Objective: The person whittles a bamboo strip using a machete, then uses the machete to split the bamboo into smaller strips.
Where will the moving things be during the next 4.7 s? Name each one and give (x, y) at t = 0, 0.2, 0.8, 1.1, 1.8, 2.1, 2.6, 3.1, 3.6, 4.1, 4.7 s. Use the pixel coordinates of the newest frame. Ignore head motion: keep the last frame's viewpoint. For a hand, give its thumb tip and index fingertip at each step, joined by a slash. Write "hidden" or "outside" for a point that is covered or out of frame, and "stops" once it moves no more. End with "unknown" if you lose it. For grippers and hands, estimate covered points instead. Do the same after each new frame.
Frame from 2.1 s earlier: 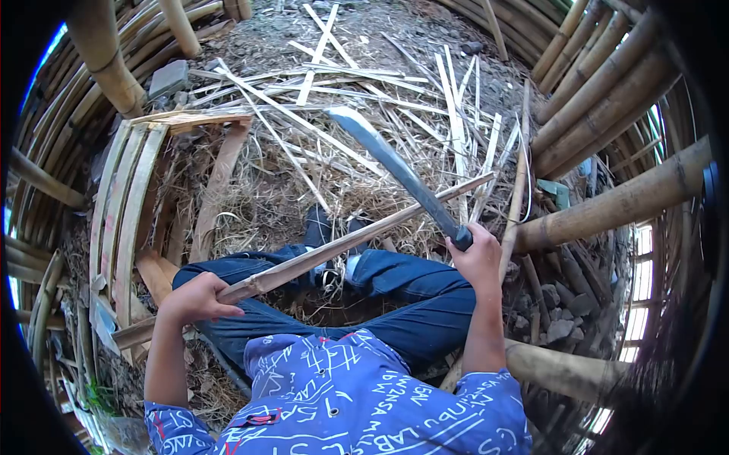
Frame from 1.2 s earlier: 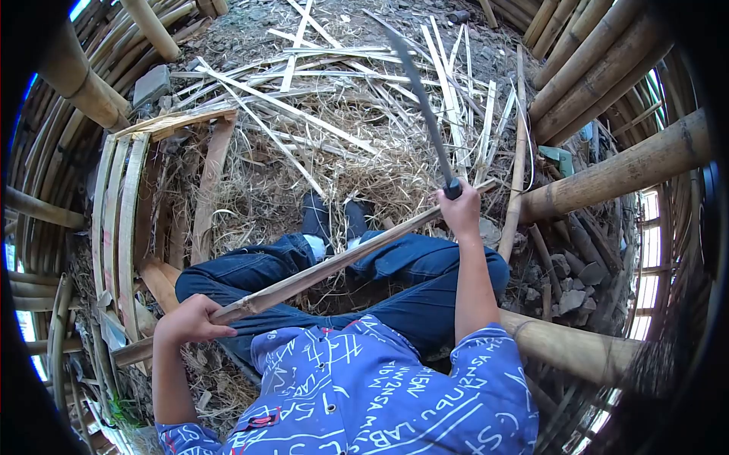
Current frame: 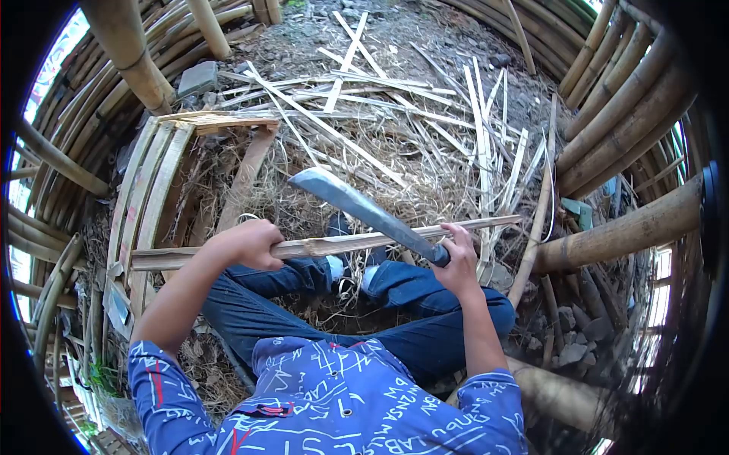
machete: (376, 217) (364, 210) (436, 135) (492, 101) (449, 153) (402, 212) (400, 251) (381, 260) (320, 262) (361, 251) (363, 238)
long flat bamboo strip: (336, 245) (342, 236) (404, 168) (449, 123) (442, 137) (384, 213) (351, 257) (339, 258) (354, 254) (343, 264) (359, 251)
left hand: (275, 262)/(267, 250) (281, 258)/(273, 245) (295, 226)/(281, 179) (304, 278)/(292, 232) (362, 280)/(363, 264) (340, 279)/(332, 298) (306, 312)/(297, 319) (313, 289)/(296, 289) (315, 310)/(295, 310) (302, 313)/(282, 321) (341, 295)/(322, 278)
right hand: (436, 255)/(441, 245) (428, 243)/(431, 231) (470, 184)/(481, 178) (483, 153)/(492, 160) (444, 137)/(436, 149) (388, 204)/(377, 201) (378, 268)/(372, 266) (350, 304)/(358, 302) (339, 310)/(342, 300) (341, 268)/(345, 274) (336, 277)/(339, 276)

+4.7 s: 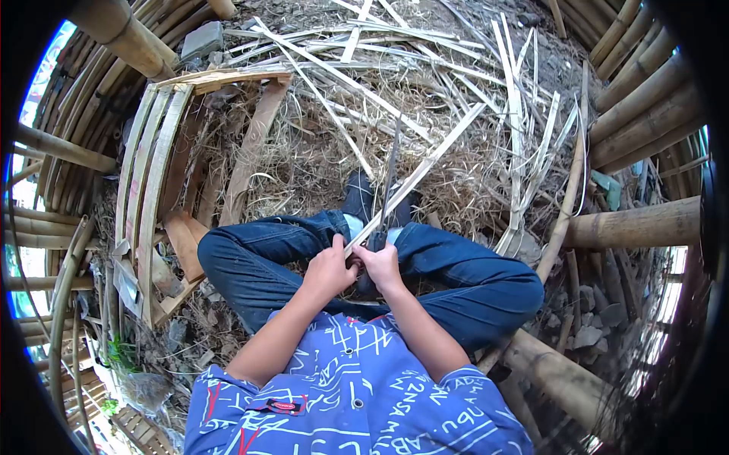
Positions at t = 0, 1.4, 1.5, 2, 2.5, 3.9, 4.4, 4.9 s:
machete: (386, 199) (345, 207) (342, 206) (330, 210) (338, 207) (341, 193) (338, 201) (352, 200)
long flat bamboo strip: (382, 214) (338, 236) (338, 236) (330, 242) (326, 243) (324, 239) (325, 244) (339, 231)
left hand: (361, 262)/(341, 243) (330, 248)/(318, 254) (328, 248)/(318, 254) (320, 253)/(313, 257) (313, 255)/(305, 259) (306, 262)/(297, 266) (310, 264)/(301, 269) (307, 269)/(295, 275)
right hand: (355, 243)/(359, 241) (384, 248)/(389, 244) (384, 248)/(389, 244) (377, 253)/(383, 248) (381, 246)/(387, 243) (379, 238)/(386, 230) (380, 243)/(387, 237) (385, 245)/(390, 238)

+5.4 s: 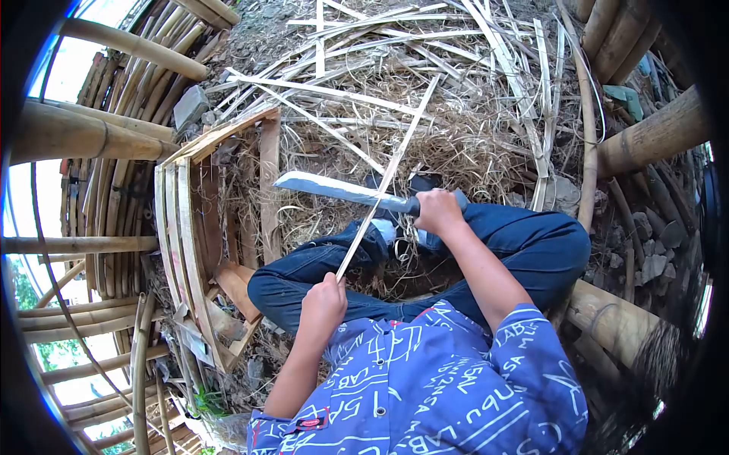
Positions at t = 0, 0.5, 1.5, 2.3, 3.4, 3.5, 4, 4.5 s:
machete: (368, 197) (378, 196) (377, 193) (375, 209) (385, 198) (386, 198) (363, 249) (389, 198)
long flat bamboo strip: (361, 232) (365, 240) (363, 242) (362, 256) (367, 254) (369, 252) (365, 246) (353, 249)
left hand: (343, 277)/(333, 287) (343, 286)/(335, 296) (344, 291)/(337, 300) (347, 295)/(340, 304) (351, 299)/(344, 307) (353, 298)/(347, 306) (350, 285)/(344, 293) (340, 292)/(337, 302)
right hand: (419, 214)/(422, 206) (425, 215)/(428, 207) (426, 217)/(430, 210) (426, 222)/(430, 214) (422, 234)/(429, 225) (422, 234)/(429, 225) (409, 274)/(414, 263) (429, 233)/(438, 224)

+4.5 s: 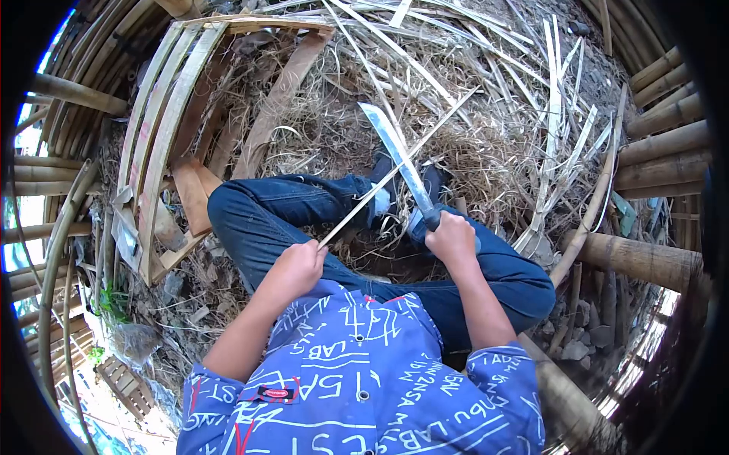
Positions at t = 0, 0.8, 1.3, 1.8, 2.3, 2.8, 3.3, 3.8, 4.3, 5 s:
machete: (410, 174) (415, 180) (419, 179) (411, 181) (423, 166) (422, 169) (399, 185) (460, 151) (410, 170) (387, 164)
long flat bamboo strip: (358, 207) (364, 218) (365, 219) (363, 214) (360, 212) (363, 215) (361, 207) (361, 215) (361, 200) (348, 186)
left hand: (325, 246)/(314, 255) (335, 251)/(323, 262) (336, 252)/(325, 260) (336, 245)/(324, 255) (329, 249)/(318, 258) (334, 248)/(321, 257) (333, 240)/(321, 250) (328, 252)/(317, 260) (325, 238)/(313, 247) (289, 255)/(279, 262)
right hand: (432, 226)/(443, 222) (427, 240)/(440, 236) (431, 240)/(434, 237) (435, 235)/(443, 231) (460, 205)/(464, 201) (431, 223)/(436, 222) (426, 237)/(432, 232) (484, 189)/(489, 186) (445, 213)/(448, 207) (439, 202)/(444, 194)

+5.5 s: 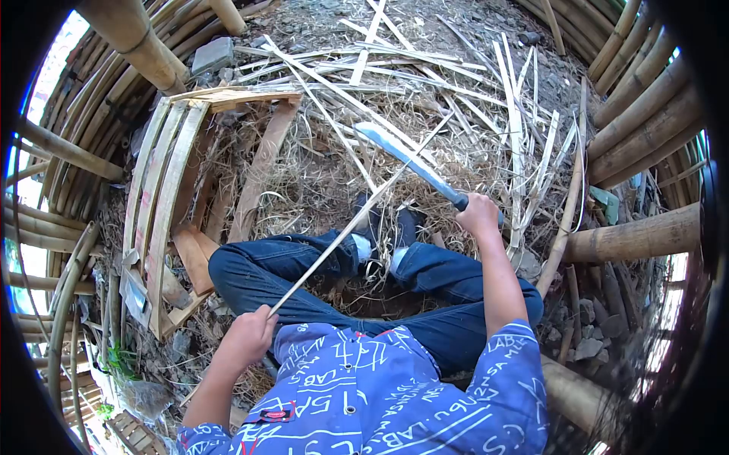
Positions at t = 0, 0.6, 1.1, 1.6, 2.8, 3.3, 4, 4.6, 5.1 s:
machete: (424, 172) (418, 159) (411, 155) (379, 180) (440, 157) (436, 162) (453, 151) (401, 185) (464, 167)
long flat bamboo strip: (339, 239) (335, 215) (329, 205) (335, 211) (346, 221) (346, 214) (345, 218) (362, 217) (346, 235)
left hand: (276, 313)/(267, 318) (250, 315)/(244, 320) (244, 312)/(238, 316) (253, 302)/(244, 307) (248, 317)/(240, 320) (244, 305)/(236, 313) (237, 310)/(233, 316) (272, 289)/(264, 296) (232, 315)/(229, 322)
right hand: (463, 208)/(466, 202) (457, 201)/(460, 193) (447, 201)/(450, 191) (421, 220)/(424, 207) (473, 198)/(478, 190) (455, 205)/(459, 198) (479, 188)/(484, 184) (435, 227)/(441, 219) (485, 203)/(490, 197)

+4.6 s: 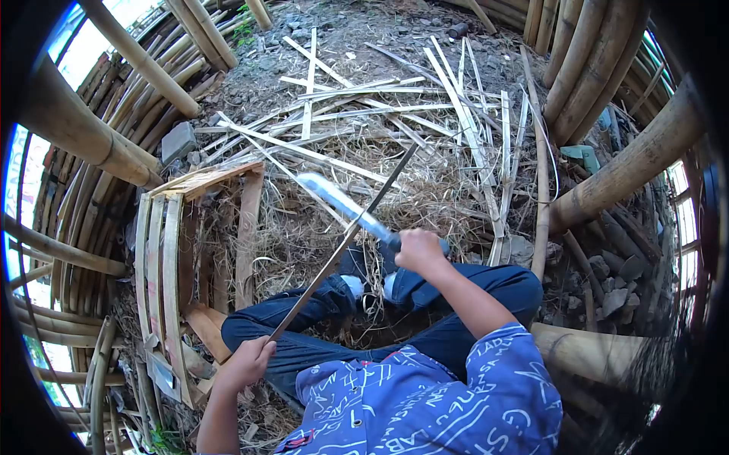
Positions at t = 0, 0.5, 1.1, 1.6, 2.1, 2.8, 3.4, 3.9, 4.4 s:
machete: (364, 220) (420, 183) (398, 206) (466, 169) (454, 207) (324, 282) (317, 290) (331, 276) (335, 285)
long flat bamboo strip: (334, 259) (330, 279) (340, 272) (287, 229) (288, 227) (338, 278) (352, 292) (347, 297) (342, 297)
left hand: (273, 340)/(269, 348) (249, 372)/(248, 378) (256, 363)/(254, 371) (230, 327)/(227, 336) (269, 290)/(259, 296) (323, 323)/(312, 324) (341, 331)/(328, 338) (338, 343)/(325, 351) (324, 336)/(319, 348)
right hand: (407, 248)/(411, 239) (450, 209)/(455, 201) (437, 231)/(439, 220) (484, 207)/(489, 206) (444, 245)/(450, 247) (362, 325)/(362, 315) (359, 320)/(360, 312) (372, 303)/(375, 296) (384, 306)/(384, 296)

